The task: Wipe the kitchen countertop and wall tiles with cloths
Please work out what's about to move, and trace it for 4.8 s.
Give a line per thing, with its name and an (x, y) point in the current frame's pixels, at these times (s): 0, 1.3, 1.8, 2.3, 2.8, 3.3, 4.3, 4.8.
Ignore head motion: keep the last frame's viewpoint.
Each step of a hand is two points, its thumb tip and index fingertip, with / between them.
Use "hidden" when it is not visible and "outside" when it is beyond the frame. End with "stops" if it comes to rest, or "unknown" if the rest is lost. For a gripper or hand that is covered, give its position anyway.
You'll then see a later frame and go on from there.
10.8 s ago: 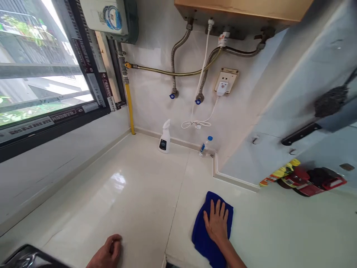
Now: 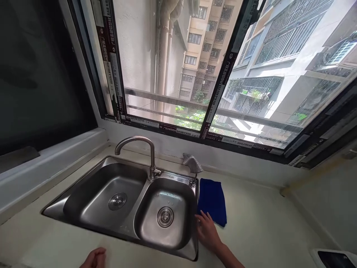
blue cleaning cloth: (212, 201) (211, 189) (212, 188) (215, 219) (219, 254) (218, 256) outside outside
right hand: (200, 225)/(194, 216) (194, 189)/(198, 180) (195, 191)/(198, 182) (197, 227)/(197, 211) (209, 257)/(204, 239) (202, 226)/(197, 214) outside/(179, 259) outside/(148, 252)

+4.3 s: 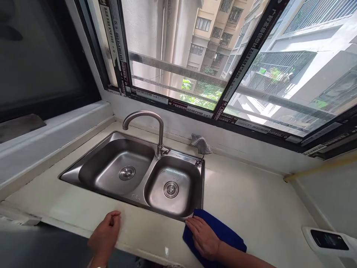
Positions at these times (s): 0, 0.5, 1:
blue cleaning cloth: (213, 237) (182, 233) (158, 228)
right hand: (196, 240)/(184, 223) (162, 235)/(156, 216) (134, 226)/(132, 209)

